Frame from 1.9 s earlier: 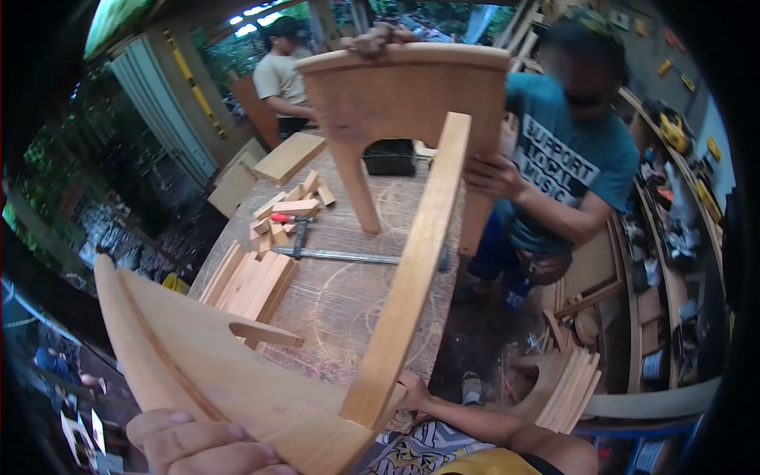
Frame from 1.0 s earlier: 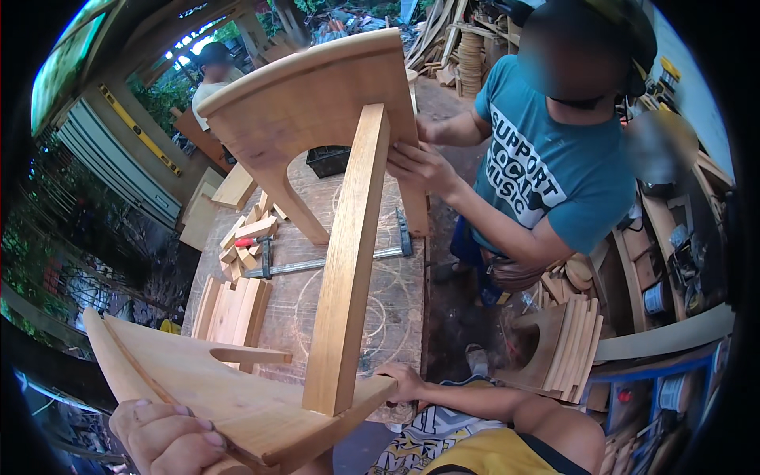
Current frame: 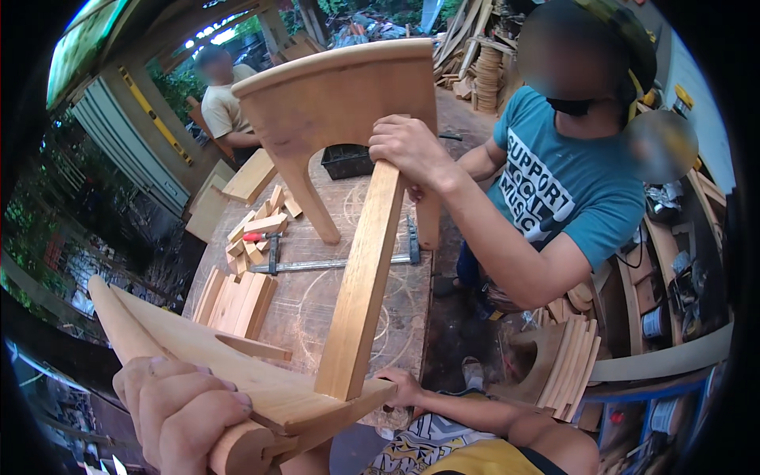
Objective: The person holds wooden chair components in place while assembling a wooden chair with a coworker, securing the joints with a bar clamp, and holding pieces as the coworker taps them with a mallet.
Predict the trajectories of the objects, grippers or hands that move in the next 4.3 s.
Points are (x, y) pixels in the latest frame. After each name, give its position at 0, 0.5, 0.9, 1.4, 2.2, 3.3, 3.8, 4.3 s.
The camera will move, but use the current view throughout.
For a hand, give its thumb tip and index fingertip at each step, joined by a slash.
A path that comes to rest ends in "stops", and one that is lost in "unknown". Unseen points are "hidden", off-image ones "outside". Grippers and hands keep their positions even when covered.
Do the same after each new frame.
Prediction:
wooden chair side panel with attached cross rail: (232, 368) (215, 371) (220, 360) (221, 365) (298, 378) (263, 370) stops
left hand: outside/(235, 384) outside/(212, 420) outside/(222, 405) outside/(239, 401) (230, 470)/(248, 366) (207, 470)/(239, 381) outside/(234, 393) (202, 471)/(235, 381)

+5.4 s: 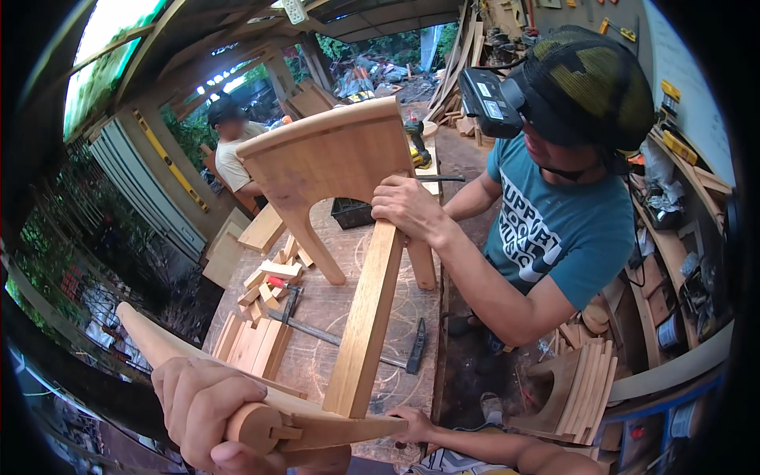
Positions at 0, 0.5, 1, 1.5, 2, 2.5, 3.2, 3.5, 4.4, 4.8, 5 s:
wooden chair side panel with attached cross rail: (271, 399) (270, 401) (273, 401) (276, 398) (278, 401) (274, 405) (317, 410) (355, 384) (369, 379) (365, 378) (345, 380)

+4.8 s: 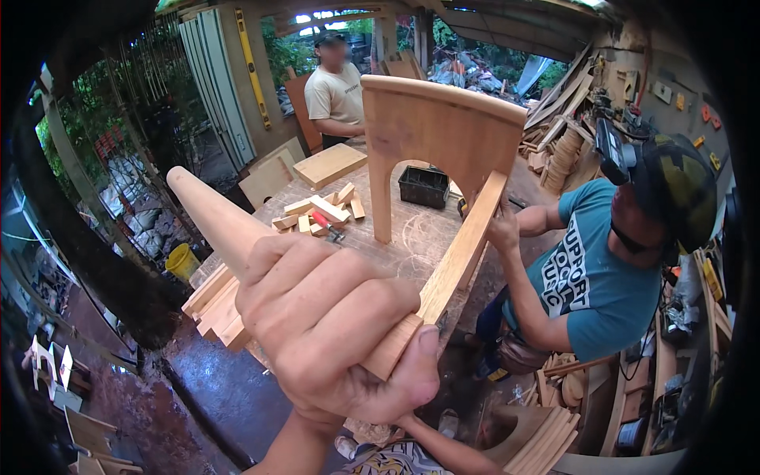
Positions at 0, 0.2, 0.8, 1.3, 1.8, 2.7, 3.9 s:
wooden chair side panel with attached cross rail: (389, 342) (370, 336) (320, 335) (325, 329) (376, 340) (410, 332) (280, 271)
left hand: (451, 332)/(389, 302) (458, 323)/(389, 292) (446, 332)/(392, 298) (448, 318)/(396, 285) (436, 332)/(372, 304) (470, 323)/(403, 291) (444, 328)/(413, 302)

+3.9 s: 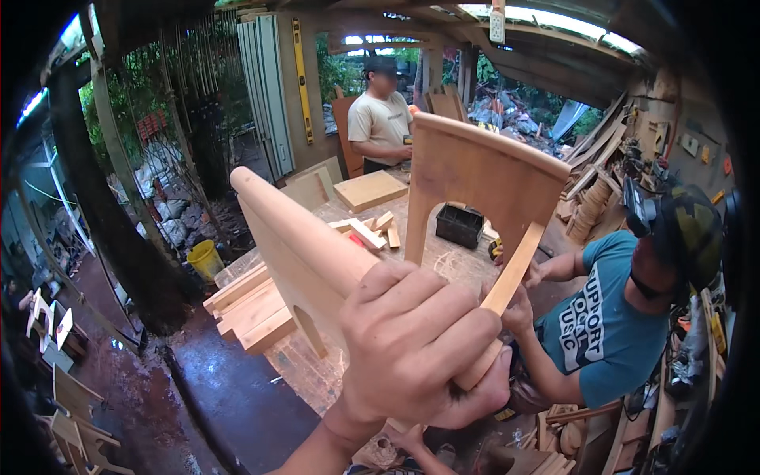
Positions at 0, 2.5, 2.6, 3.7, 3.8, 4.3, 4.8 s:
wooden chair side panel with attached cross rail: (321, 285) (406, 346) (401, 342) (306, 333) (302, 330) (303, 327) (324, 320)
wooden chair side panel with arched legs: (477, 180) (477, 180) (477, 180) (501, 191) (502, 191) (507, 203) (491, 175)
left hand: (499, 351)/(477, 327) (447, 347)/(440, 295) (416, 331)/(413, 276) (195, 341)/(228, 295) (196, 322)/(232, 279) (199, 293)/(232, 253) (228, 314)/(251, 264)
right hand: (383, 421)/(391, 410) (380, 419)/(390, 410) (380, 419)/(390, 410) (483, 226)/(486, 231) (484, 229)/(486, 232) (486, 239)/(492, 237) (484, 246)/(491, 238)

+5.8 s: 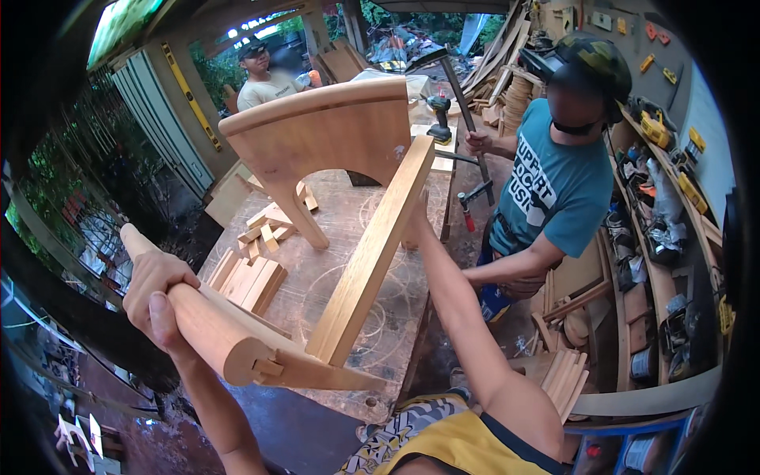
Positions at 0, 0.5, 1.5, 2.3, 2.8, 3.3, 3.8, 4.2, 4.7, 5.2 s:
wooden chair side panel with attached cross rail: (243, 332) (228, 329) (240, 317) (253, 302) (255, 306) (257, 301) (260, 299) (262, 297) (271, 309) (267, 293)
wooden chair side panel with arched legs: (327, 142) (331, 136) (358, 125) (396, 110) (372, 122) (378, 120) (358, 125) (364, 123) stops
left hand: (164, 296)/(183, 286) (158, 307)/(182, 295) (165, 299)/(185, 284) (171, 259)/(201, 257) (169, 265)/(199, 260) (175, 260)/(201, 253) (172, 243)/(205, 240) (179, 249)/(203, 241) (190, 242)/(208, 240) (200, 234)/(216, 232)
right hand: (389, 180)/(389, 174) (397, 165)/(404, 164) (407, 161)/(424, 171) (465, 216)/(458, 218) (415, 170)/(428, 157) (402, 196)/(416, 180) (354, 387)/(342, 412) (361, 390)/(350, 405) (357, 389)/(346, 403) (356, 385)/(346, 418)

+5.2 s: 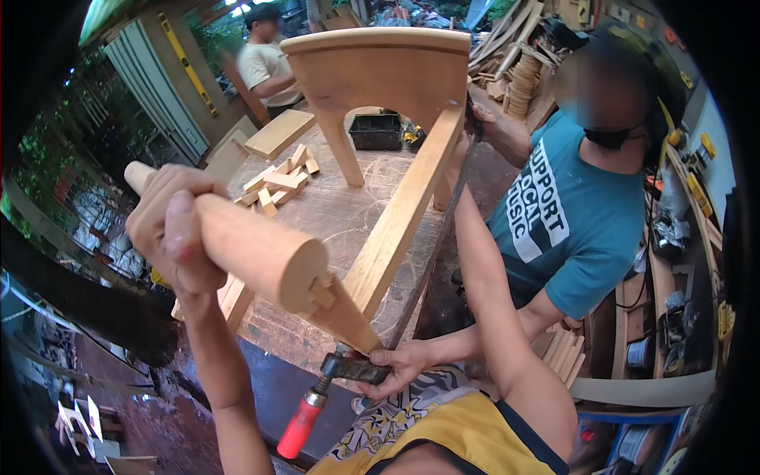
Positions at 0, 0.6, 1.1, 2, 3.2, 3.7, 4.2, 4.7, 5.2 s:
wooden chair side panel with attached cross rail: (267, 267) (268, 277) (248, 278) (267, 283) (263, 278) (270, 275) stops
wooden chair side panel with arched legs: (378, 81) (366, 81) (348, 84) (343, 101) (356, 78) stops
left hand: (187, 201)/(207, 198) (192, 181)/(212, 185) (200, 164)/(213, 174) (205, 163)/(223, 167) (207, 176)/(223, 180) (214, 169)/(228, 178) stops
right hand: (356, 358)/(345, 393) (432, 144)/(445, 136) (437, 151)/(448, 149) (458, 125)/(463, 119) (404, 42)/(414, 31) (413, 49)/(417, 32) (410, 50)/(414, 31) (410, 51)/(412, 31) (409, 53)/(412, 24)

